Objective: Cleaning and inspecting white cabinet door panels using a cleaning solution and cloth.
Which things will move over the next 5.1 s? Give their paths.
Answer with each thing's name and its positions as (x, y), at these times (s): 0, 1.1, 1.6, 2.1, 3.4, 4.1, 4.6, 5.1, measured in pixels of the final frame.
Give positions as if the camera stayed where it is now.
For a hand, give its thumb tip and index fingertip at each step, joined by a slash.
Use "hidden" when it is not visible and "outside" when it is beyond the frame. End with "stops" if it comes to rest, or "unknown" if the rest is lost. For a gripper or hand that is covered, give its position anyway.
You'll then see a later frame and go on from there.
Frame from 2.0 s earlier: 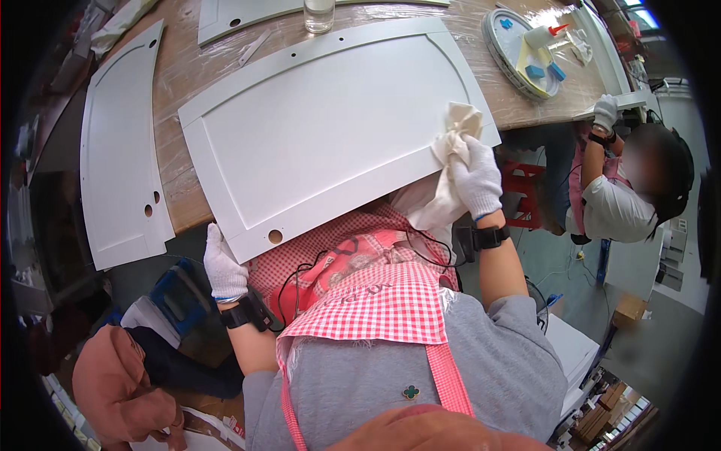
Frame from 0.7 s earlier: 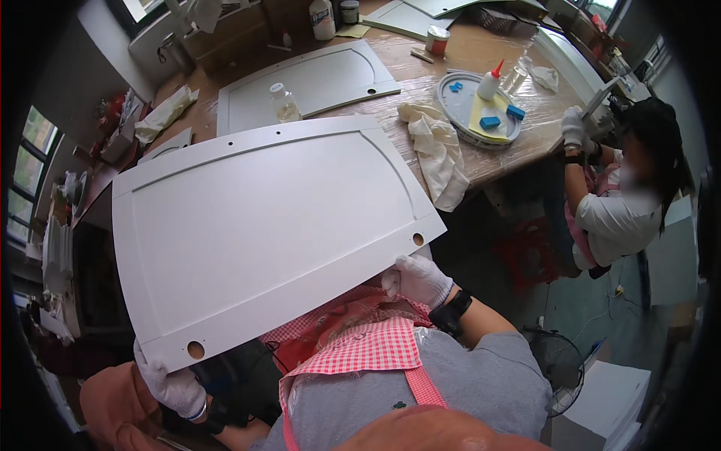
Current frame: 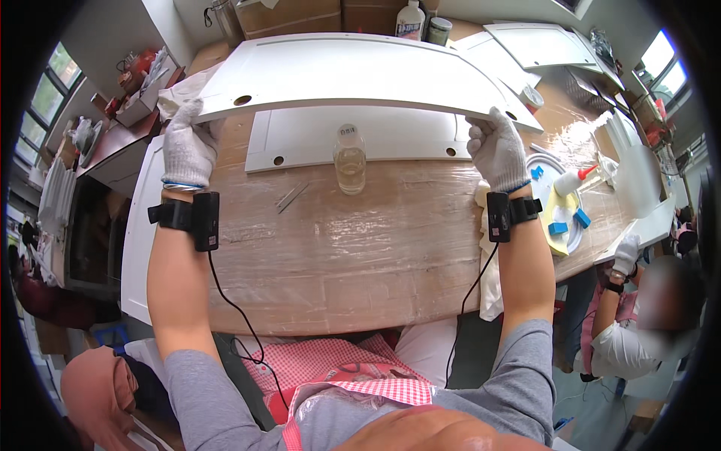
white cabinet door panel: (363, 70) (348, 118) stops
white cabinet door panel: (137, 231) (154, 239) (137, 281) (149, 276) (162, 256) (178, 345) (197, 359) (277, 368)
left hand: (196, 99)/(202, 92) (168, 277)/(152, 275) (184, 303)/(186, 313) (179, 323)/(183, 318) (153, 292)/(144, 298) (232, 361)/(228, 362) (285, 353)/(297, 345) (268, 330)/(283, 325)
right hand: (495, 109)/(481, 112) (444, 200)/(440, 207) (352, 259)/(352, 264) (302, 297)/(306, 304) (229, 286)/(230, 260) (305, 271)/(307, 274) (374, 295)/(373, 308) (432, 315)/(422, 311)

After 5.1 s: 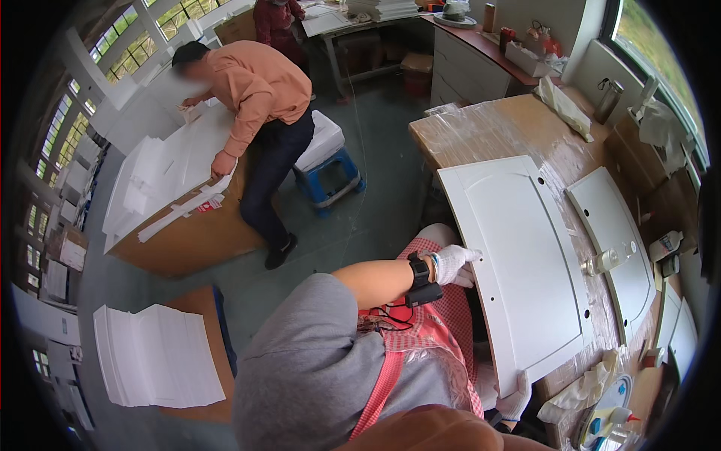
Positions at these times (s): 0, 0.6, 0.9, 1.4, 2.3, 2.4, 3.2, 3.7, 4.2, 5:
white cabinet door panel: (524, 271) (535, 292) (541, 283) (569, 289) (522, 275) (522, 275) (522, 275) (522, 275) (517, 264) (512, 244)
thin metal scraper blade: (569, 230) (569, 230) (569, 230) (565, 245) (552, 275) (552, 280) hidden hidden hidden hidden
left hand: (478, 252)/(479, 263) (465, 216)/(456, 213) (488, 218)/(484, 202) (560, 229)/(554, 223) (538, 276)/(538, 273) (536, 279)/(536, 278) (504, 306)/(508, 299) (488, 278)/(495, 255) (479, 233)/(466, 215) (490, 232)/(474, 207)
right hand: (524, 372)/(518, 366) (539, 401)/(535, 397) (540, 398)/(534, 396) (533, 401)/(526, 399) (547, 415)/(558, 411) (550, 413)/(561, 410) (557, 285)/(543, 285) (583, 356)/(583, 353) (588, 315)/(597, 305) (584, 327)/(593, 321)

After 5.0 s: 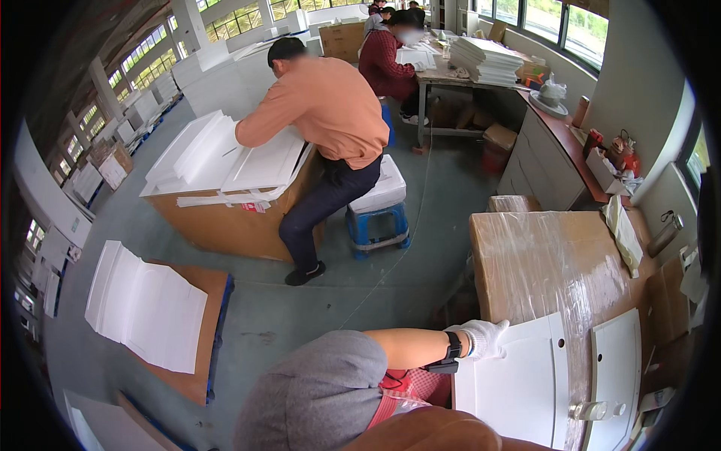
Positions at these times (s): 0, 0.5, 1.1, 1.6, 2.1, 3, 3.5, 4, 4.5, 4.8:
white cabinet door panel: (513, 386) (510, 387) (507, 383) (501, 394) (535, 416) (540, 403) (537, 397) (537, 394) (543, 390) (547, 386)
thin metal scraper blade: hidden hidden hidden hidden (562, 427) (552, 366) (553, 370) (554, 371) (558, 371) (571, 384)
right hand: outside (558, 396)/(564, 391) (550, 376)/(557, 374) (557, 408)/(556, 404) (556, 427)/(559, 427) (551, 373)/(554, 370) (550, 373)/(552, 370) (551, 376)/(552, 373) (552, 378)/(557, 373) (579, 379)/(580, 379)

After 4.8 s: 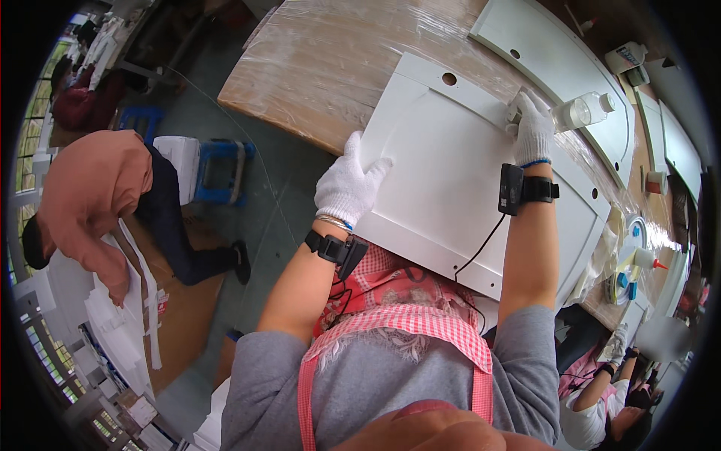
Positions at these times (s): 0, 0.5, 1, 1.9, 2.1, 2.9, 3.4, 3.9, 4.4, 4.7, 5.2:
white cabinet door panel: (479, 186) (475, 190) (462, 201) (411, 219) (415, 218) (411, 211) (416, 220) (414, 222) (439, 233) (449, 225) (557, 282)
thin metal scraper blade: (515, 110) (498, 90) hidden hidden hidden hidden hidden hidden hidden hidden hidden
left hand: (387, 161)/(351, 137) (388, 161)/(353, 136) (354, 172)/(326, 155) (288, 203)/(283, 200) (285, 181)/(286, 181) (301, 186)/(293, 181) (287, 254)/(294, 245) (259, 252)/(278, 247) (265, 294)/(266, 244) (238, 306)/(251, 263) (255, 282)/(272, 278)
right hand: (519, 96)/(518, 92) (506, 196)/(509, 180) (550, 288)/(563, 280) (539, 267)/(557, 261) (540, 266)/(556, 261) (539, 263)/(556, 256) (543, 259)/(559, 252) (546, 281)/(554, 271) (541, 291)/(543, 290) (542, 290)/(540, 288) (590, 368)/(592, 355)

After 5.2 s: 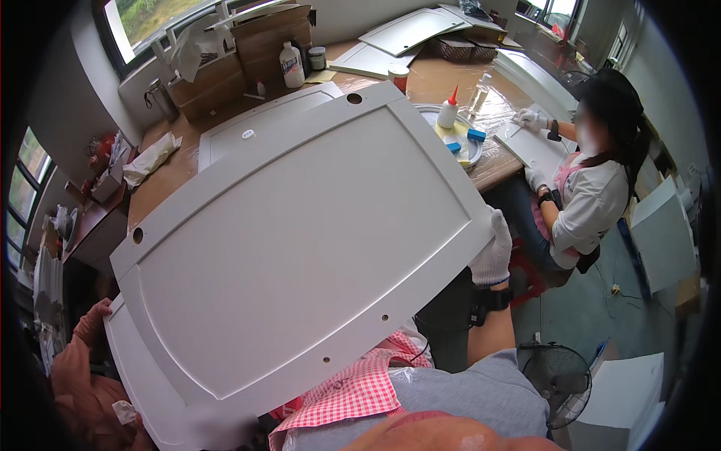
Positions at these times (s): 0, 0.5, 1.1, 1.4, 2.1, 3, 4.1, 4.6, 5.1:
white cabinet door panel: (304, 248) (376, 246) (407, 238) (413, 227) (427, 125) (446, 73) (412, 38) (403, 46) (401, 44)
left hand: (203, 420)/(209, 411) (246, 394)/(242, 352) (244, 377)/(245, 322) (249, 356)/(258, 304) (272, 230)/(297, 211) (390, 100)/(396, 103) (410, 44)/(405, 48) (396, 70)/(389, 67) (368, 76)/(367, 76)
right hand: (493, 213)/(478, 209) (502, 280)/(487, 268) (513, 290)/(503, 281) (514, 284)/(506, 275) (499, 141)/(488, 128) (491, 56)/(482, 57) (514, 110)/(506, 106) (521, 109)/(515, 108) (524, 101)/(516, 98)

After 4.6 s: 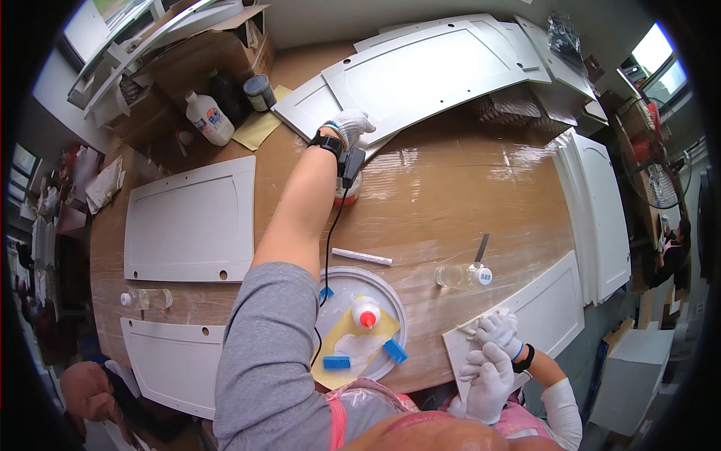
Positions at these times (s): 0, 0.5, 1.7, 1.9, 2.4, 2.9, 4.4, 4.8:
left hand: (378, 134)/(377, 118) (252, 221)/(259, 210) (258, 387)/(239, 361) (251, 381)/(237, 356) (183, 350)/(171, 328) (134, 369)/(133, 368) (206, 408)/(200, 387) (139, 377)/(136, 369)
right hand: (487, 366)/(489, 346) (477, 392)/(481, 368) (351, 441)/(350, 423) (353, 437)/(354, 420) (256, 410)/(262, 397) (230, 405)/(238, 396) (267, 437)/(269, 428) (260, 424)/(261, 414)

